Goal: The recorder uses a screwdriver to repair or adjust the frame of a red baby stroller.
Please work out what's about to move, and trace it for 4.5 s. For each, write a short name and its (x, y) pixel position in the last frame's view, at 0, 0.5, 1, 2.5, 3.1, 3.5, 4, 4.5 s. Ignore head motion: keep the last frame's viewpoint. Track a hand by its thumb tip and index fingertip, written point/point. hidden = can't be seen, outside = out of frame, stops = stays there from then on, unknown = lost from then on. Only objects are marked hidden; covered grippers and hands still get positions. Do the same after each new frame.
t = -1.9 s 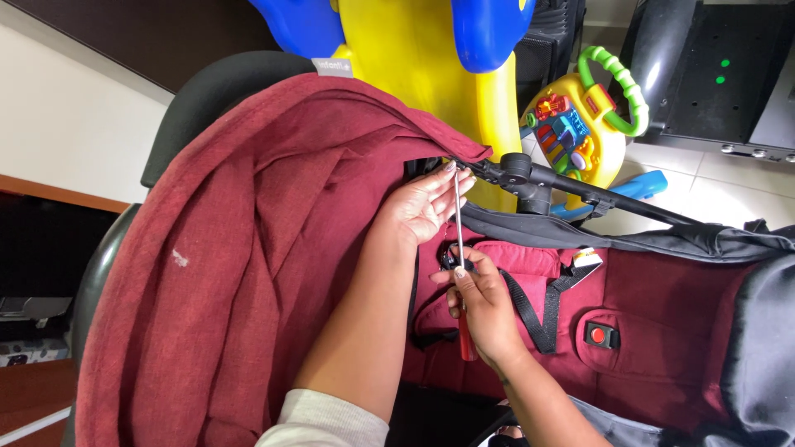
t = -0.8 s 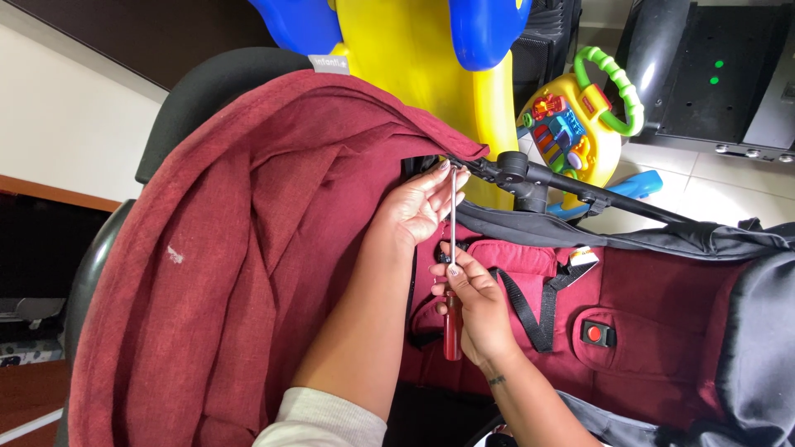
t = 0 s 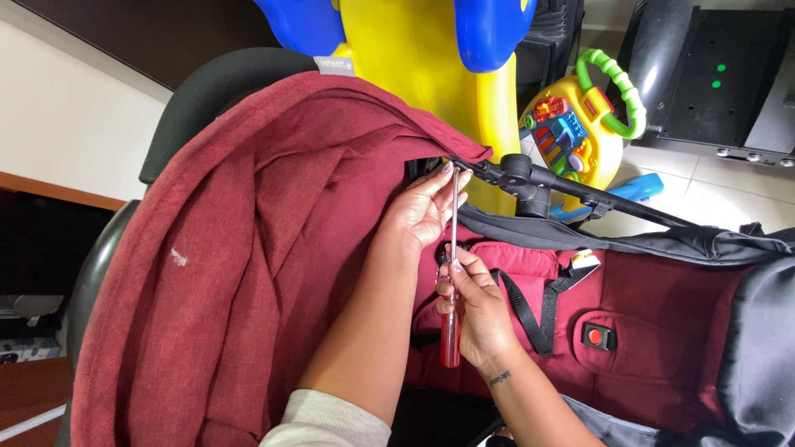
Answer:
right hand: (457, 263)/(451, 251) (450, 263)/(440, 251) (451, 261)/(438, 248) (461, 256)/(452, 243) (458, 255)/(446, 242) (458, 253)/(442, 242) (447, 247)/(440, 247) (458, 240)/(435, 241)

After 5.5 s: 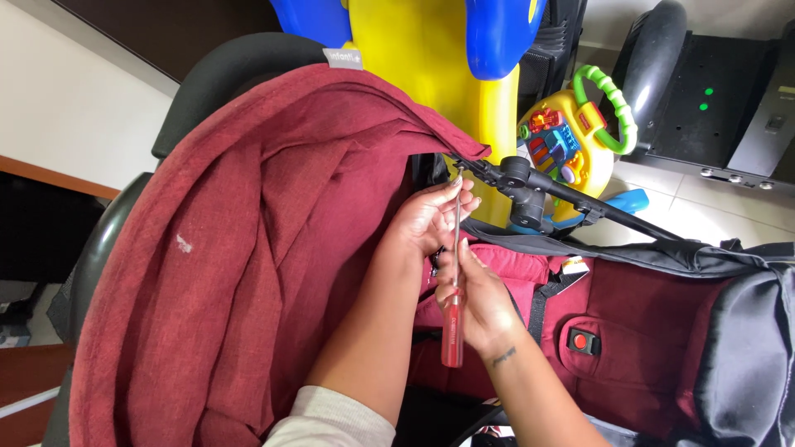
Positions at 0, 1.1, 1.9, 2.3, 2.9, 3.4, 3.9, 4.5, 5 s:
red-handled screwdriver: (455, 272) (460, 274) (455, 277) (463, 275) (457, 276) (461, 274) (482, 279) (465, 272) (471, 274)
left hand: (455, 184)/(464, 189) (454, 182)/(465, 178) (441, 169)/(453, 172) (446, 165)/(461, 168) (454, 163)/(469, 171) (462, 182)/(464, 165) (461, 179)/(468, 163) (456, 172)/(463, 168) (457, 173)/(463, 167)
right hand: (463, 248)/(438, 239) (473, 302)/(450, 286) (451, 307)/(452, 293) (463, 303)/(462, 286) (474, 300)/(453, 277) (473, 294)/(456, 274) (480, 308)/(485, 290) (480, 308)/(453, 290) (474, 309)/(463, 290)

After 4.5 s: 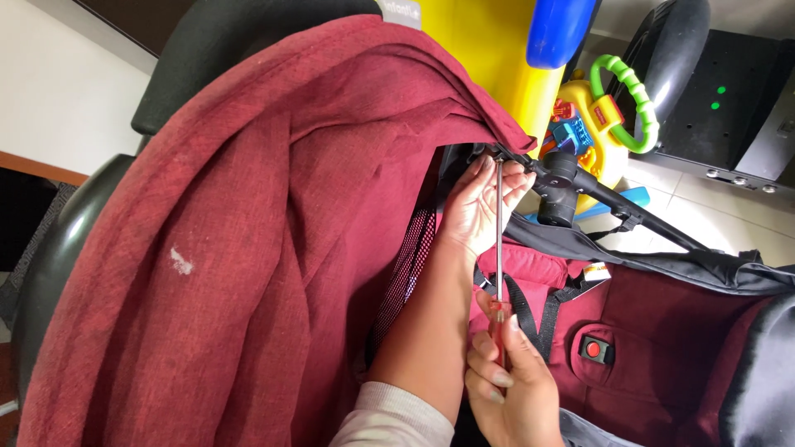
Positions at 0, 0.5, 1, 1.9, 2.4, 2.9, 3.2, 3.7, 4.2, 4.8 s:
red-handled screwdriver: (499, 279) (500, 280) (529, 289) (523, 295) (515, 285) (509, 285) (512, 286) (510, 284) (515, 280) (521, 280)
left hand: (486, 162)/(496, 159) (486, 164)/(495, 158) (505, 170)/(493, 158) (483, 172)/(487, 159) (478, 157)/(495, 145) (479, 160)/(496, 149) (478, 156)/(498, 145) (480, 161)/(496, 169) stops
right hand: (517, 322)/(484, 300) (504, 321)/(489, 297) (528, 330)/(521, 306) (531, 340)/(525, 312) (524, 331)/(520, 299) (523, 337)/(511, 309) (529, 332)/(513, 308) (528, 329)/(505, 307) (540, 317)/(502, 297) (529, 321)/(532, 312)

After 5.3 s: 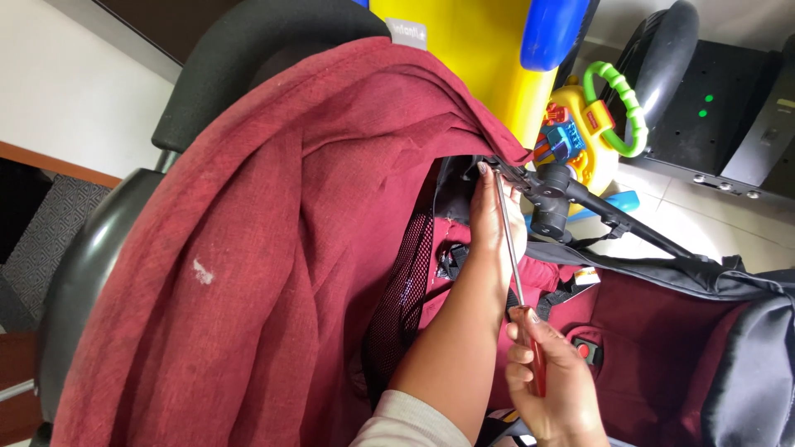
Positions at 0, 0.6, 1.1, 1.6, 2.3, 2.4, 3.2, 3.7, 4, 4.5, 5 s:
red-handled screwdriver: (518, 284) (518, 285) (524, 288) (525, 295) (606, 369) (636, 372) (655, 401) (521, 369) (441, 343) (435, 311) (427, 304)
red baby stroller: (420, 281) (420, 281) (420, 281) (420, 281) (420, 281) (420, 281) (537, 364) (557, 408) (477, 379) (467, 358) (461, 330)
left hand: (481, 168)/(496, 167) (484, 170)/(497, 166) (485, 171)/(501, 165) (489, 177)/(505, 167) (484, 172)/(487, 181) (478, 171)/(459, 176) (501, 210)/(467, 150) (430, 121)/(483, 71) (445, 142)/(447, 129) (437, 152)/(447, 138) (439, 154)/(448, 110)
right hand: (538, 319)/(518, 315) (532, 325)/(525, 311) (544, 317)/(526, 311) (553, 326)/(524, 315) (639, 406)/(592, 381) (669, 413)/(624, 387) (702, 435)/(653, 409) (541, 443)/(527, 392) (445, 393)/(436, 359) (432, 344)/(425, 300) (423, 338)/(412, 313)

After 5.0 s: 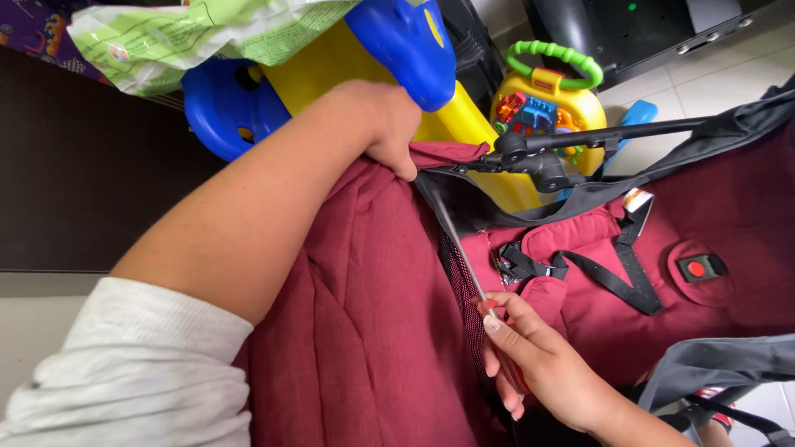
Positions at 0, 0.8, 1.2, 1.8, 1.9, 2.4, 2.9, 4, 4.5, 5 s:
red-handled screwdriver: (478, 291) (462, 261) (462, 262) (462, 259) (463, 260) (461, 258) (468, 265) (454, 261) (470, 265) (465, 261)
red baby stroller: (509, 286) (488, 283) (485, 278) (487, 278) stops
left hand: (404, 180)/(391, 151) (409, 172)/(388, 150) (410, 173)/(390, 149) (410, 173)/(390, 151) (411, 172)/(391, 153) (412, 166)/(402, 168) (416, 162)/(407, 169) (417, 163)/(409, 167) (395, 190)/(376, 165) (402, 175)/(388, 160)
right hand: (492, 317)/(475, 307) (482, 291)/(457, 295) (479, 291)/(460, 290) (479, 292)/(460, 287) (481, 292)/(461, 289) (474, 286)/(453, 274) (495, 277)/(459, 273) (474, 280)/(449, 265) (503, 291)/(473, 273) (493, 271)/(476, 292)

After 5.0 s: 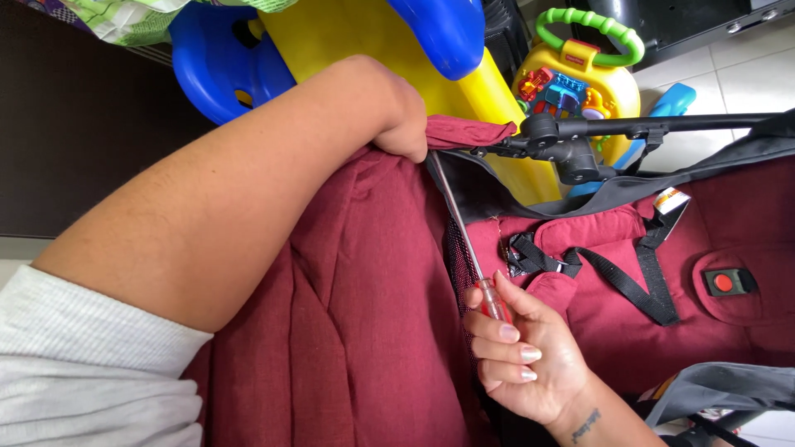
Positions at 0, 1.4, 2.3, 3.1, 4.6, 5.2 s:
red-handled screwdriver: (476, 263) (486, 252) (686, 372) (332, 339) (417, 285) (393, 273)
red baby stroller: (503, 281) (520, 304) outside (415, 301) hidden hidden
left hand: (413, 157)/(398, 138) (411, 163)/(405, 141) outside (357, 328)/(358, 314) (386, 271)/(385, 253) (390, 258)/(389, 251)
right hand: (506, 277)/(485, 301) (496, 278)/(510, 288) (639, 344)/(633, 343) (367, 362)/(375, 365) (416, 292)/(426, 295) (400, 257)/(396, 242)

